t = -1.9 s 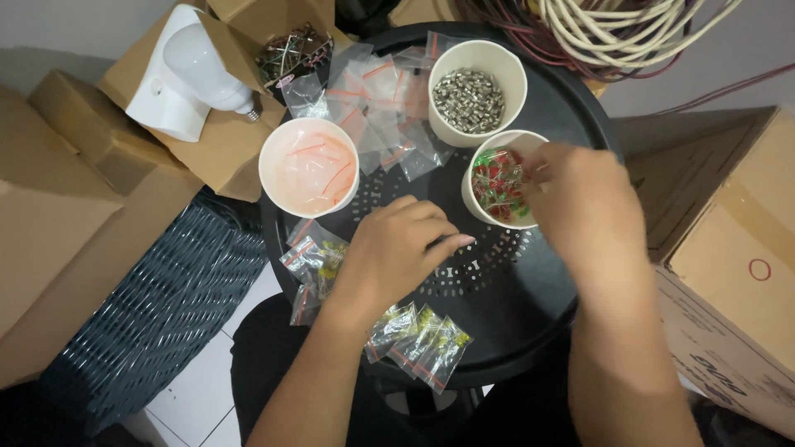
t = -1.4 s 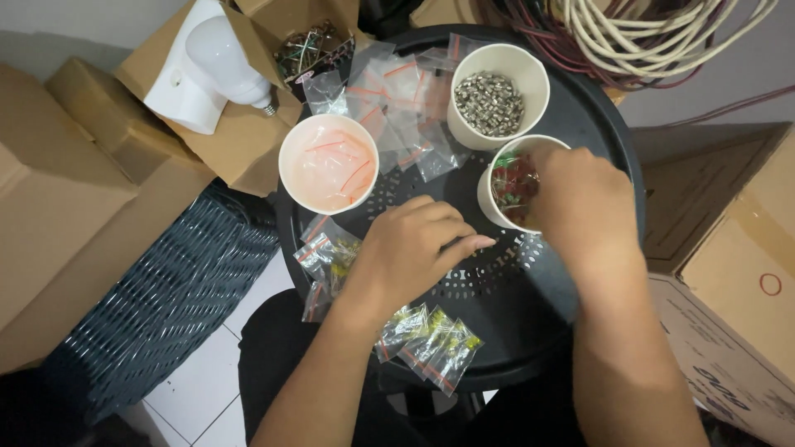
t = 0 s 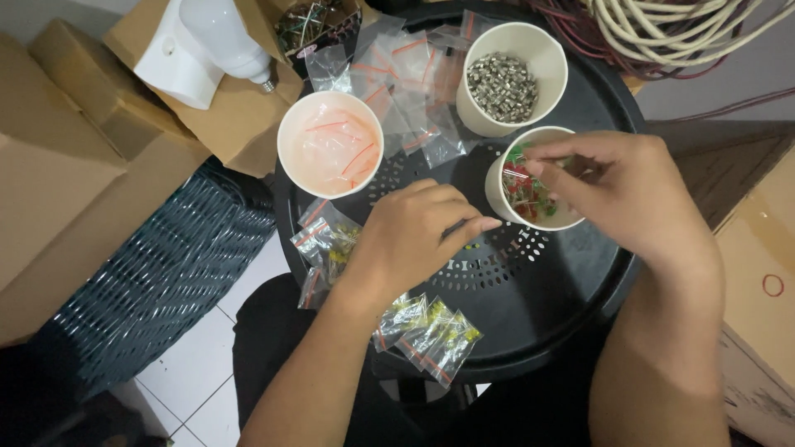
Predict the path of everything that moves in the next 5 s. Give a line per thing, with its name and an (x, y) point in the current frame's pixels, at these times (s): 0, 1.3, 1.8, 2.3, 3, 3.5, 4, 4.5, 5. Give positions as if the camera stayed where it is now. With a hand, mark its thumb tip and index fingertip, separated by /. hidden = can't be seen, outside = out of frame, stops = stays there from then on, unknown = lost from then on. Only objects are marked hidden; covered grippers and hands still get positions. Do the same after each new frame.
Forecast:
yellow LED: hidden hidden (529, 167) (497, 215) (498, 233) hidden hidden hidden hidden
left hand: (491, 226)/(477, 227) (484, 218)/(470, 219) (482, 205)/(470, 210) (493, 215)/(489, 212) (493, 239)/(489, 245) (493, 247)/(488, 248) (496, 243)/(491, 235) (444, 217)/(442, 211) (417, 236)/(417, 232)
right hand: (536, 167)/(526, 161) (548, 180)/(549, 172) (528, 181)/(541, 157) (508, 227)/(541, 179) (581, 119)/(611, 127) (564, 128)/(596, 133) (559, 131)/(587, 137) (537, 143)/(565, 148) (418, 148)/(415, 126)

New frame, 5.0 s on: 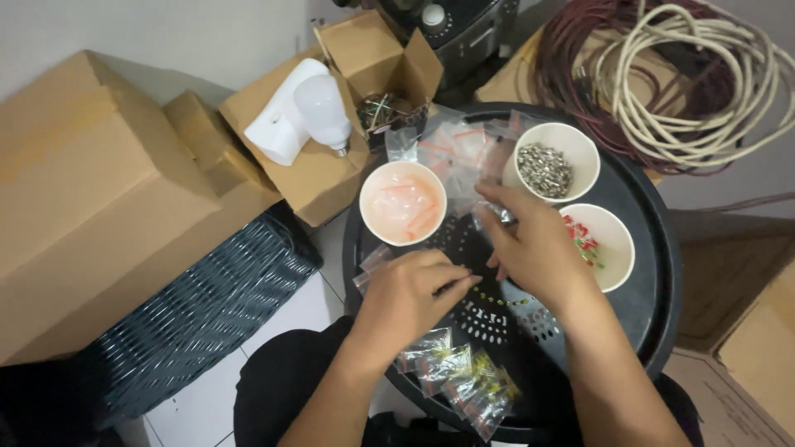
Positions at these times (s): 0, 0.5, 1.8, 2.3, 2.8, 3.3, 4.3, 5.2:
small clear zip bag with red seal: hidden (472, 206) (491, 235) (506, 272) (505, 268) (493, 263) (480, 254) (487, 253)
left hand: (471, 280)/(470, 277) (475, 281)/(471, 282) (516, 270)/(481, 214) (525, 279)/(508, 252) (513, 263)/(508, 245) (521, 295)/(502, 223) (508, 267)/(491, 228) (498, 269)/(490, 228)
right hand: (479, 208)/(474, 191) (468, 210)/(458, 196) (523, 242)/(515, 238) (528, 254)/(515, 239) (520, 263)/(516, 250) (508, 261)/(508, 247) (506, 242)/(499, 241) (567, 233)/(565, 223)

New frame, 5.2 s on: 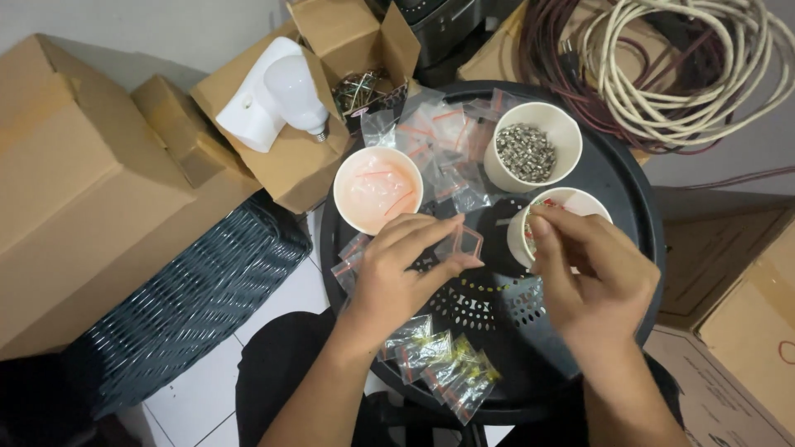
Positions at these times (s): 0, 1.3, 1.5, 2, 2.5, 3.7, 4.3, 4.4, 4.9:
yellow LED: (514, 219) (477, 241) (473, 240) (456, 239) hidden hidden hidden hidden hidden
yellow LED: hidden hidden hidden hidden hidden (497, 239) (460, 250) hidden hidden
left hand: (472, 260)/(461, 219) (478, 254)/(473, 235) (474, 248)/(467, 234) (476, 253)/(462, 219) (487, 258)/(469, 218) (487, 268)/(471, 225) (480, 263)/(467, 223) (472, 255)/(462, 221) (456, 253)/(462, 221)
right hand: (540, 223)/(538, 212) (488, 244)/(479, 240) (485, 236)/(475, 236) (482, 240)/(476, 234) (460, 271)/(460, 263) (504, 237)/(503, 232) (499, 228)/(497, 218) (496, 227)/(495, 219) (468, 278)/(469, 281)

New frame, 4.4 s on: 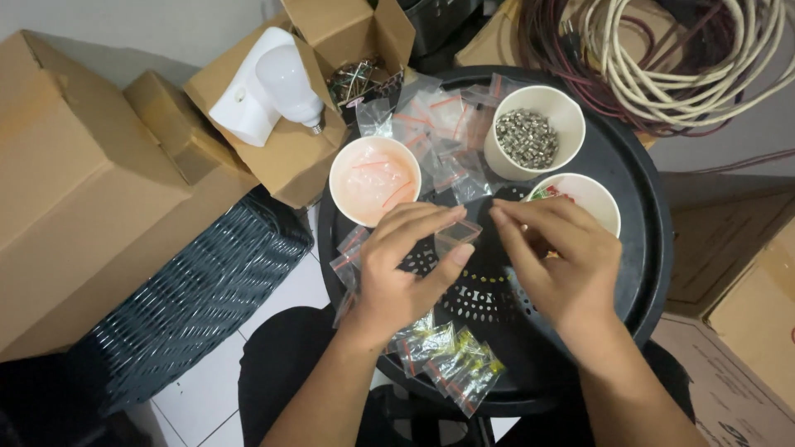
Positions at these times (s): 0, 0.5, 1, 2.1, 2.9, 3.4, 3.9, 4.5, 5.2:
small clear zip bag with red seal: (456, 237) (451, 237) (454, 238) (471, 245) (460, 237) (458, 240) (455, 241) (453, 241) (447, 233)
yellow LED: hidden hidden hidden hidden hidden (503, 201) (491, 223) (475, 233) hidden
left hand: (471, 244)/(460, 209) (454, 243)/(460, 209) (469, 246)/(462, 210) (490, 255)/(477, 220) (476, 244)/(465, 210) (476, 247)/(460, 211) (482, 247)/(465, 211) (481, 246)/(465, 211) (460, 242)/(451, 208)
right hand: (497, 214)/(495, 206) (468, 268)/(470, 271) (484, 222)/(478, 215) (499, 224)/(488, 217) (468, 268)/(468, 271) (511, 207)/(513, 196) (497, 228)/(498, 216) (488, 229)/(486, 216) (474, 273)/(464, 271)

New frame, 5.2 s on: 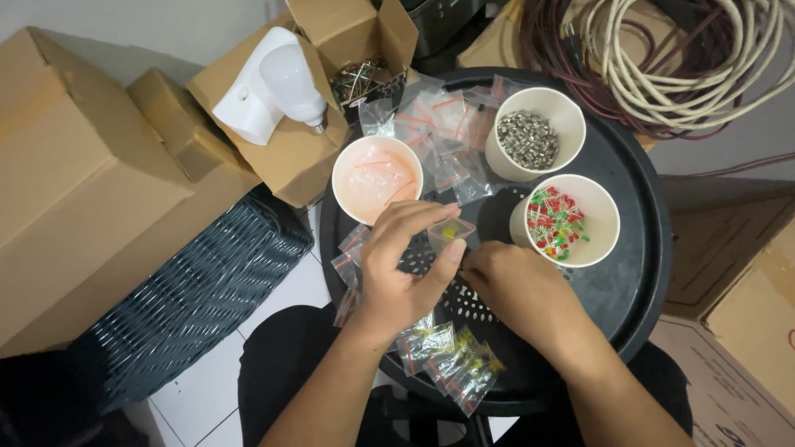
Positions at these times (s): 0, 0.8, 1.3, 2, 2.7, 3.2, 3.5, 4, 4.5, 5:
small clear zip bag with red seal: (450, 232) (451, 245) (452, 244) (450, 233) (453, 238) (465, 243) (462, 243) (472, 241) (469, 235) (486, 247)
yellow LED: hidden (503, 220) (483, 231) hidden hidden hidden hidden hidden hidden hidden
yellow LED: hidden hidden hidden hidden (498, 237) hidden hidden hidden (519, 170) (558, 205)
left hand: (463, 240)/(454, 208) (482, 245)/(468, 212) (483, 247)/(468, 214) (467, 237)/(453, 203) (470, 247)/(460, 214) (484, 249)/(472, 212) (483, 249)/(471, 213) (491, 247)/(475, 211) (488, 245)/(472, 216) (505, 263)/(494, 229)
right hand: (475, 273)/(466, 272) (510, 221)/(513, 210) (494, 226)/(492, 215) (486, 247)/(492, 220) (526, 271)/(535, 286) (497, 278)/(503, 278) (487, 255)/(484, 255) (476, 256)/(473, 257) (522, 182)/(512, 178) (567, 207)/(550, 205)

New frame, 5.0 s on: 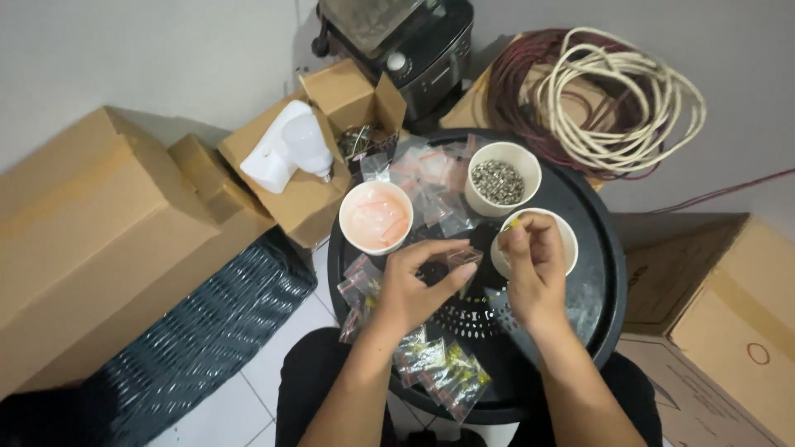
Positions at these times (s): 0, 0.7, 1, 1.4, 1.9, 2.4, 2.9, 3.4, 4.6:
small clear zip bag with red seal: (462, 258) (458, 253) (455, 251) (450, 236) (452, 238) (456, 251) (455, 253) (451, 245) (446, 239)
yellow LED: (514, 223) (478, 236) (472, 244) hidden hidden hidden hidden hidden hidden
yellow LED: hidden hidden hidden hidden hidden (483, 240) (466, 239) hidden hidden
left hand: (477, 269)/(468, 244) (475, 256)/(466, 234) (474, 253)/(464, 232) (460, 242)/(455, 217) (463, 248)/(458, 219) (465, 258)/(466, 231) (469, 262)/(464, 229) (465, 253)/(454, 221) (449, 246)/(451, 219)
right hand: (523, 227)/(512, 226) (485, 242)/(484, 245) (483, 246)/(485, 241) (466, 289)/(462, 284) (460, 290)/(456, 284) (492, 241)/(491, 232) (469, 246)/(466, 237) (478, 217)/(474, 212) (469, 280)/(472, 279)

